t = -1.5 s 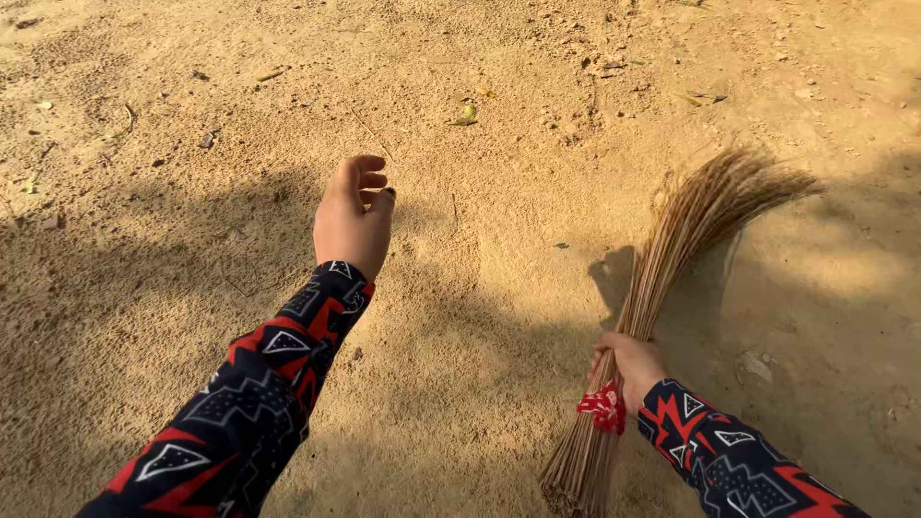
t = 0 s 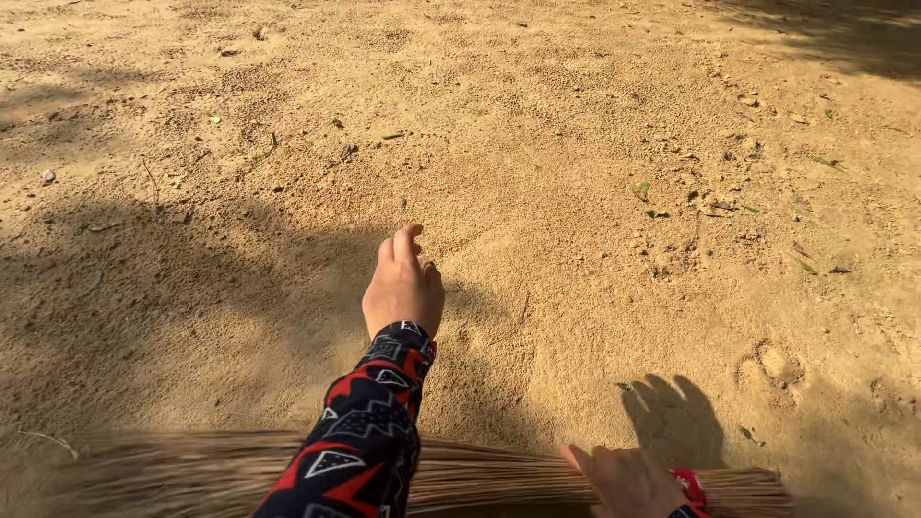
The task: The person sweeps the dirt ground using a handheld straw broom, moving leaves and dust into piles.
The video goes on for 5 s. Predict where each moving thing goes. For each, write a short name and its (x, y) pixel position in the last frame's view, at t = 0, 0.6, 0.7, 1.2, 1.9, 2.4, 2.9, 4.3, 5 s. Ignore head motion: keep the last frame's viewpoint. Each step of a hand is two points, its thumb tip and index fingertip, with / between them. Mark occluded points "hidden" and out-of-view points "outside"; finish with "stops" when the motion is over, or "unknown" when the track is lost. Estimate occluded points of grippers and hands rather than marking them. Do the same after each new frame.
straw hand broom with red cloth tie: (446, 476) (549, 257) (477, 274) (289, 424) (62, 328) (398, 205) (380, 204) (319, 145) outside
left hand: (423, 268)/(413, 230) (363, 232)/(329, 184) (380, 218)/(348, 164) (198, 291)/(164, 250) outside outside outside outside outside
right hand: (605, 502)/(578, 441) (573, 325)/(603, 274) (494, 328)/(515, 285) (399, 369)/(392, 337) (199, 324)/(198, 297) (405, 240)/(428, 243) (364, 225)/(382, 237) (266, 184)/(282, 200) outside

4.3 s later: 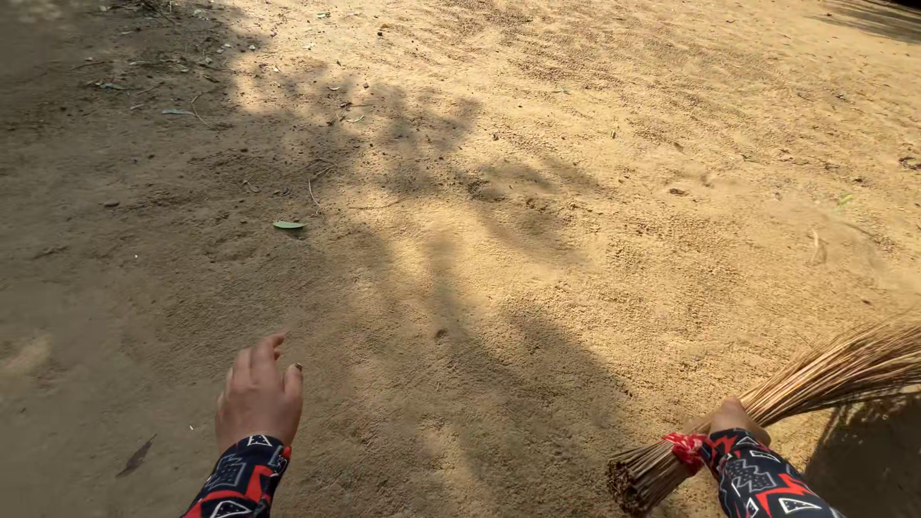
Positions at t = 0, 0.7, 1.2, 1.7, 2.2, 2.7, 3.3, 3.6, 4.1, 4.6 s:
straw hand broom with red cloth tie: (799, 391) (290, 420) (499, 276) (639, 305) (509, 251) (213, 368) (382, 190) (142, 288) (372, 208) (320, 234)
left hand: (290, 368)/(273, 341) (221, 338)/(199, 314) (180, 308)/(144, 294) (361, 215)/(344, 202) (431, 175)/(429, 152) (293, 247)/(288, 231) (74, 293)/(53, 287) outside outside (283, 156)/(267, 152)
right hand: (693, 382)/(690, 400) (419, 449)/(415, 410) (504, 326)/(530, 307) (629, 351)/(654, 356) (529, 301)/(555, 276) (355, 360)/(365, 331) (384, 213)/(406, 208) (252, 313)/(259, 294) (361, 225)/(382, 234) (388, 267)/(401, 255)

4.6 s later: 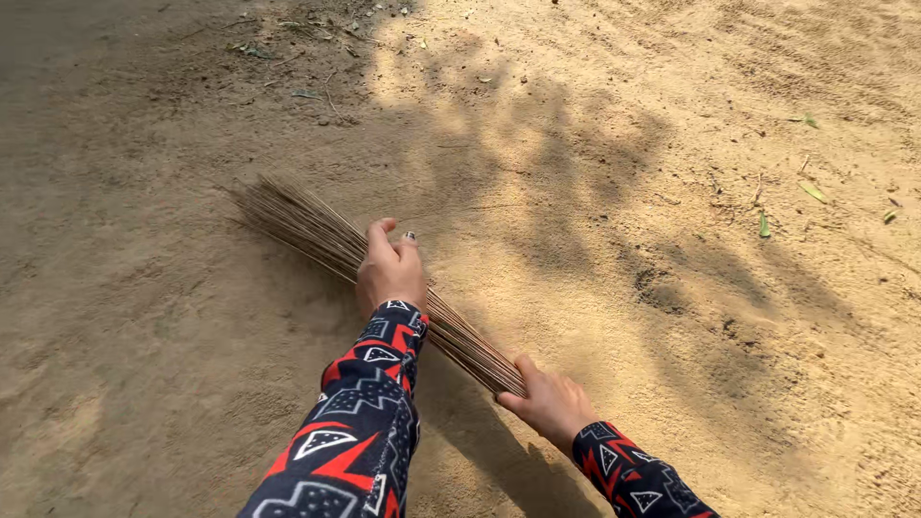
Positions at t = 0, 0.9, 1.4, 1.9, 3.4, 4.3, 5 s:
straw hand broom with red cloth tie: (432, 319) (770, 244) (365, 216) (452, 225) (470, 188) (669, 185) (301, 166)
left hand: (405, 237)/(389, 224) (500, 189)/(491, 172) (407, 176)/(394, 152) (228, 201)/(206, 181) (369, 98)/(354, 83) (467, 97)/(459, 84) (377, 82)/(360, 48)
right hand: (507, 395)/(527, 371) (754, 277)/(783, 303) (442, 298)/(458, 270) (448, 243)/(474, 240) (496, 225)/(514, 209) (653, 204)/(702, 201) (397, 196)/(396, 168)

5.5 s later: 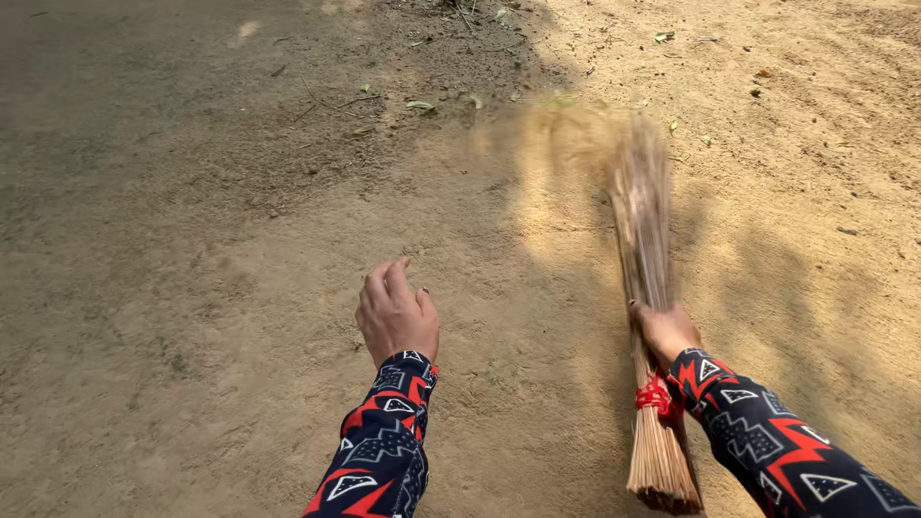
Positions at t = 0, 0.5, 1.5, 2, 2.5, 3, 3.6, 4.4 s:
straw hand broom with red cloth tie: (651, 288) (444, 268) (586, 259) outside (782, 138) (495, 141) (190, 247) (453, 152)
left hand: (418, 293)/(401, 262) (318, 333)/(286, 314) (518, 197)/(506, 179) (630, 168)/(618, 157) (780, 169)/(751, 184) (524, 187)/(501, 187) (241, 290)/(201, 301) (432, 217)/(409, 184)
right hand: (634, 306)/(661, 314) (496, 316)/(500, 283) (638, 316)/(649, 294) outside (827, 169)/(801, 192) (632, 113)/(643, 122) (491, 127)/(490, 126) (479, 56)/(475, 47)

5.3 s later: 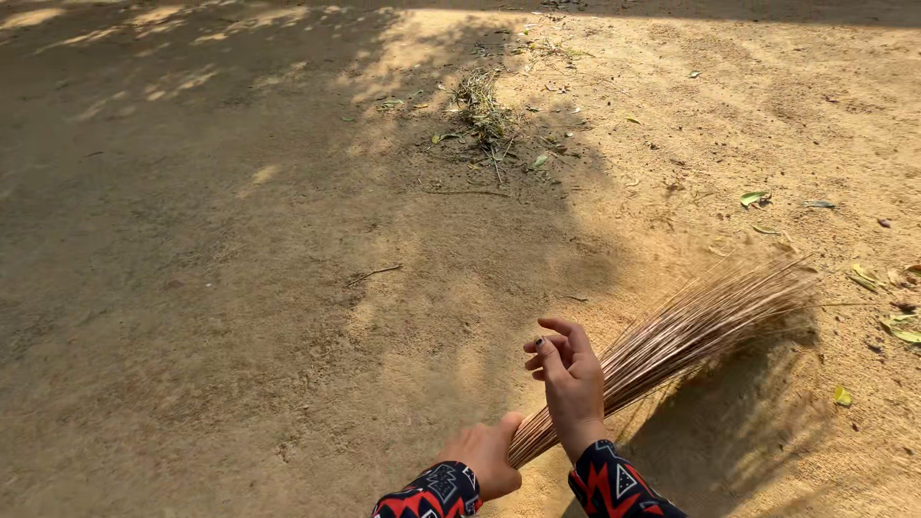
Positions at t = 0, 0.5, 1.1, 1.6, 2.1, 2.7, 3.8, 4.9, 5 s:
straw hand broom with red cloth tie: (612, 383) (280, 320) (658, 312) (651, 353) (622, 315) (584, 315) outside (705, 312) (575, 278)
left hand: (498, 468)/(508, 419) (321, 355)/(284, 354) (647, 392)/(626, 361) (502, 285)/(508, 274) (296, 125)/(302, 103) (424, 210)/(418, 196) (562, 199)/(567, 184) (681, 198)/(694, 177) (684, 197)/(700, 175)
right hand: (546, 343)/(543, 325) (635, 368)/(633, 347) (620, 328)/(673, 349) (632, 403)/(677, 381) (650, 360)/(649, 313) (594, 358)/(610, 321) outside (715, 374)/(763, 355) (631, 352)/(658, 324)

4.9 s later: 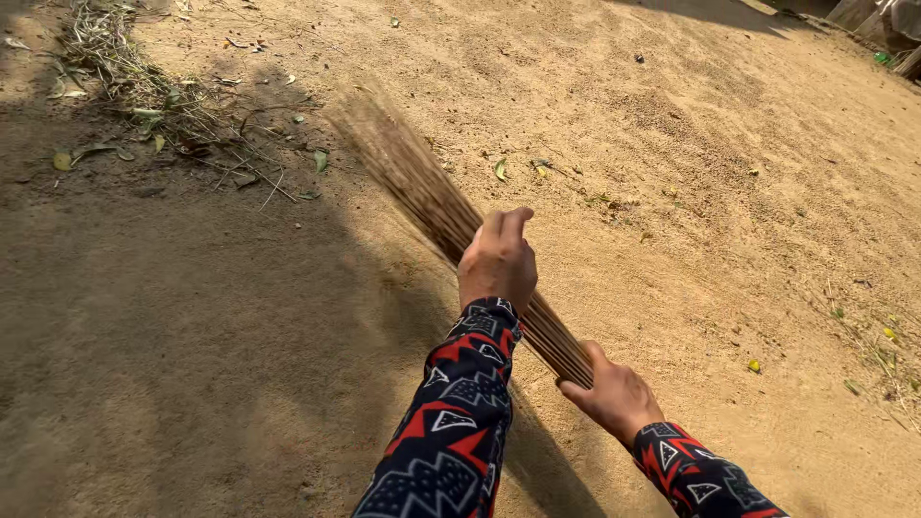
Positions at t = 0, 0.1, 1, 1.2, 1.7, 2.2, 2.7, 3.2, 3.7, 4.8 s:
straw hand broom with red cloth tie: (535, 324) (410, 340) (429, 206) (235, 216) (128, 286) (141, 323) (240, 182) (199, 231) (319, 188) (333, 172)
clump of leaves, grass and twigs: (151, 94) (151, 94) (151, 94) (151, 94) (151, 94) (151, 94) (436, 115) (308, 108) (489, 137) (437, 155)
left hand: (510, 238)/(516, 213) (518, 242)/(527, 215) (150, 310)/(132, 289) (177, 301)/(175, 303) (162, 298)/(119, 299) (196, 362)/(134, 360) (227, 250)/(199, 212) (216, 288)/(181, 260) (252, 266)/(253, 243) (269, 253)/(266, 213)
right hand: (570, 388)/(589, 348) (505, 406)/(513, 361) (425, 236)/(449, 236) (253, 244)/(272, 244) (219, 281)/(210, 295) (320, 291)/(315, 285) (335, 214)/(324, 196) (204, 182)/(200, 164) (71, 124)/(59, 103) (148, 105)/(128, 91)

